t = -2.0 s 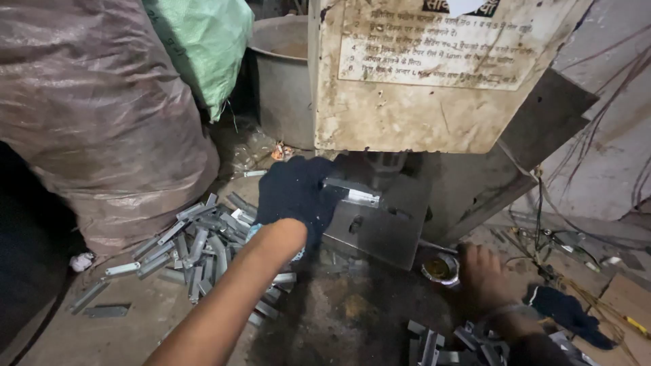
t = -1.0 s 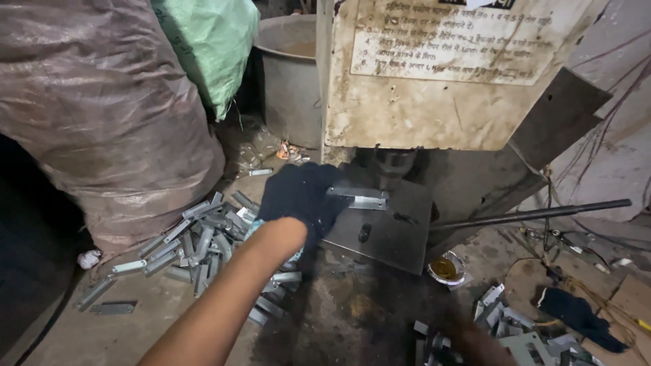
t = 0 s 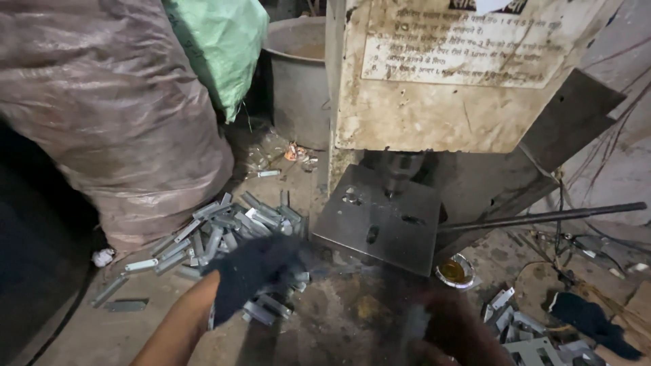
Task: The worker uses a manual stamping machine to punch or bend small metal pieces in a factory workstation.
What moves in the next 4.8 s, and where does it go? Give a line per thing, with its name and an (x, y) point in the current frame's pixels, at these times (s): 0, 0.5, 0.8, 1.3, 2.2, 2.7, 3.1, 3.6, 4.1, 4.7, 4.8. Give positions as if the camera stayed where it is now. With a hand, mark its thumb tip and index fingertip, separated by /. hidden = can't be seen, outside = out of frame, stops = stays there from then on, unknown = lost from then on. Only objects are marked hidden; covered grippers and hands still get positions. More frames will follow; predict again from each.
long steel press lever: (543, 217) (543, 217) (543, 217) (529, 216) (499, 240) (472, 250) (459, 253) (529, 219) (529, 220) (512, 228) (501, 237)
small grey metal channel piece: (414, 327) (382, 240) (378, 217) (370, 202) (366, 197) (364, 188) (365, 187) (369, 197) (373, 205) stops
left hand: (289, 241)/(296, 261) (372, 239)/(373, 240) (356, 221)/(348, 214) (374, 224)/(359, 202) (359, 203)/(342, 183) (353, 191)/(340, 173) (353, 190)/(339, 171) (365, 201)/(362, 183) (377, 210)/(372, 187) (371, 214)/(365, 199) (372, 210)/(367, 191)
right hand: (423, 333)/(426, 292) (434, 274)/(443, 260) (467, 258)/(464, 250) (492, 230)/(515, 203) (475, 277)/(500, 237) (458, 289)/(484, 246) (460, 283)/(471, 249) (498, 246)/(517, 214) (494, 247)/(518, 217) (491, 258)/(512, 226) (484, 267)/(503, 234)

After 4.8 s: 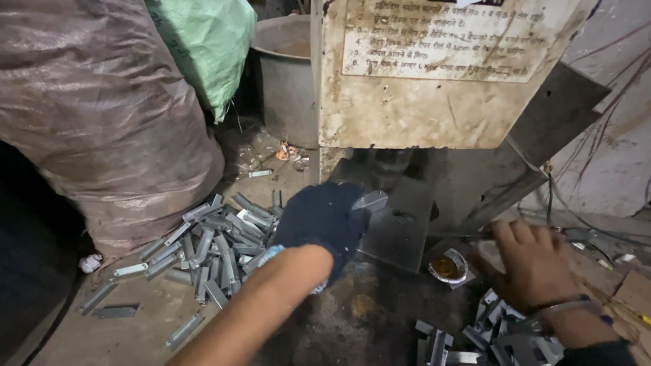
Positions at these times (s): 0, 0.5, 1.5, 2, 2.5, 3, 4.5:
long steel press lever: (493, 233) (479, 242) (497, 228) (521, 217) (519, 218) (518, 220) (448, 250)
small grey metal channel piece: (367, 202) (362, 193) (353, 194) (355, 204) (298, 179) (367, 204) (365, 194)
left hand: (364, 209)/(358, 190) (357, 205)/(359, 169) (349, 211)/(343, 179) (349, 220)/(337, 170) (310, 189)/(303, 142) (375, 214)/(359, 171) (371, 206)/(351, 171)
right hand: (477, 264)/(495, 230) (461, 271)/(484, 235) (486, 253)/(498, 224) (491, 243)/(511, 216) (491, 246)/(509, 214) (489, 249)/(510, 219) (445, 283)/(461, 253)

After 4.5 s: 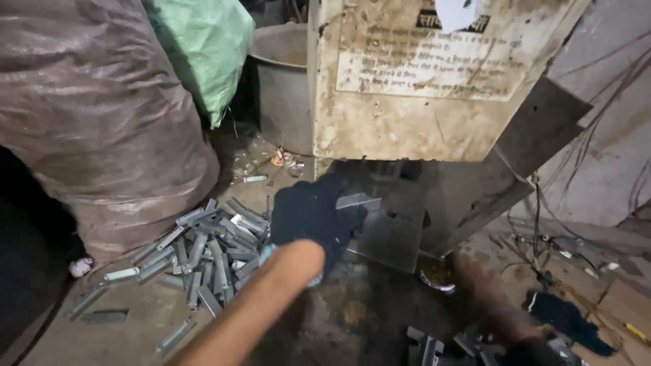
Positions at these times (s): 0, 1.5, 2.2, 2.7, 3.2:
long steel press lever: (437, 257) (508, 227) (477, 249) (456, 252) (445, 255)
small grey metal channel piece: (355, 202) (365, 236) (354, 204) (355, 200) (350, 197)
left hand: (361, 214)/(341, 179) (360, 238)/(351, 220) (348, 209)/(337, 193) (344, 205)/(334, 184) (344, 199)/(335, 176)
right hand: (434, 290)/(449, 260) (476, 251)/(495, 225) (458, 279)/(476, 239) (456, 281)/(471, 250) (456, 281)/(463, 248)

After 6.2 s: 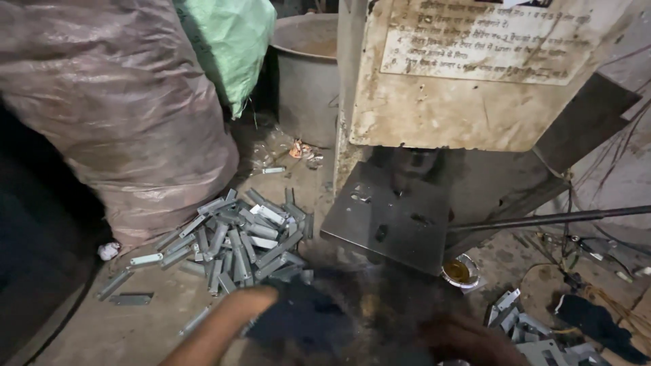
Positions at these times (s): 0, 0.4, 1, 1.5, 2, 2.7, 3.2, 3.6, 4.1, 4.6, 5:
long steel press lever: (551, 219) (551, 219) (539, 227) (507, 247) (482, 257) (539, 226) (541, 227) (541, 228) (539, 230) (543, 227) (546, 225)
small grey metal channel piece: hidden (406, 247) (392, 206) (386, 196) (383, 193) (378, 195) (379, 206) (377, 211) (401, 226) (384, 195) (385, 204)
left hand: (312, 291)/(323, 287) (419, 320)/(433, 304) (359, 246)/(366, 235) (384, 225)/(387, 205) (375, 198)/(375, 176) (361, 191)/(367, 176) (376, 213)/(373, 208) (369, 225)/(364, 192) (384, 213)/(382, 205) (384, 210)/(384, 199) (377, 197)/(380, 185)
right hand: outside/(424, 359) (468, 312)/(457, 288) (518, 263)/(546, 213) (497, 286)/(523, 246) (487, 284)/(498, 257) (524, 244)/(542, 214) (522, 248)/(545, 217) (524, 248)/(546, 219) (523, 252)/(546, 224) (525, 248)/(546, 217) (528, 246)/(550, 212)

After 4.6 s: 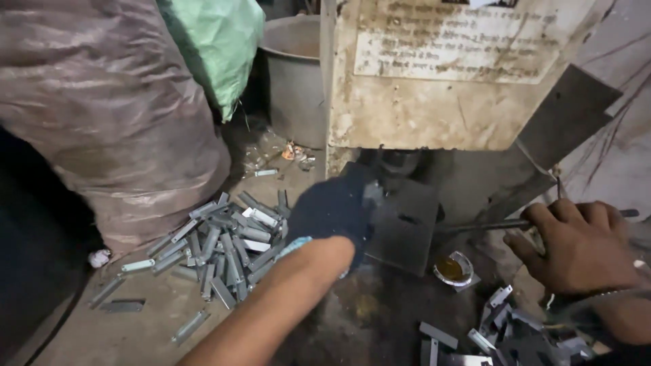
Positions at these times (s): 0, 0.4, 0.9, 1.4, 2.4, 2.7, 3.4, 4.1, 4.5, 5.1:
long steel press lever: (531, 223) (533, 221) (518, 231) (494, 244) (478, 255) (530, 221) (530, 224) (529, 227) (502, 246) (494, 247)
small grey metal channel piece: (372, 194) (375, 203) (378, 203) (367, 198) (363, 196) (361, 198) (341, 206) (370, 208) (373, 202) (371, 199)
left hand: (372, 209)/(373, 199) (366, 196)/(369, 184) (366, 209)/(372, 193) (364, 208)/(361, 183) (353, 202)/(346, 183) (360, 207)/(358, 183) (348, 222)/(343, 170) (377, 212)/(370, 157) (381, 208)/(359, 190) (375, 212)/(358, 171)
right hand: (514, 243)/(534, 213) (517, 242)/(537, 208) (506, 256)/(528, 220) (477, 276)/(504, 243) (477, 283)/(489, 260) (516, 245)/(537, 214) (513, 249)/(537, 214) (511, 250)/(537, 213) (494, 271)/(520, 234) (473, 276)/(493, 248)

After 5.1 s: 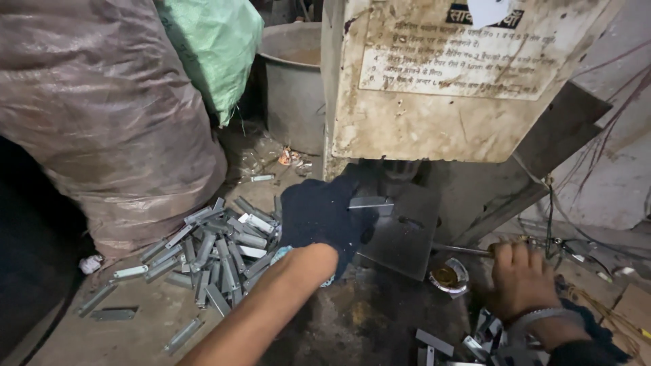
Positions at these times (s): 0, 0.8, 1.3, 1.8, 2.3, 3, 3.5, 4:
long steel press lever: (490, 253) (481, 261) (524, 235) (528, 234) (531, 230) (504, 254) (494, 258) (470, 271)
small grey metal channel piece: (370, 204) (370, 203) (366, 211) (362, 217) (365, 230) (368, 208) (367, 205) (366, 202)
left hand: (374, 218)/(358, 177) (373, 214)/(355, 174) (378, 225)/(363, 186) (365, 235)/(348, 174) (370, 236)/(361, 224) (361, 212)/(353, 194) (356, 207)/(346, 190) (352, 203)/(341, 182)
right hand: (469, 282)/(489, 254) (483, 285)/(489, 271) (510, 262)/(529, 227) (517, 258)/(537, 227) (515, 250)/(539, 219) (482, 296)/(517, 246) (487, 306)/(508, 276) (463, 305)/(484, 267)

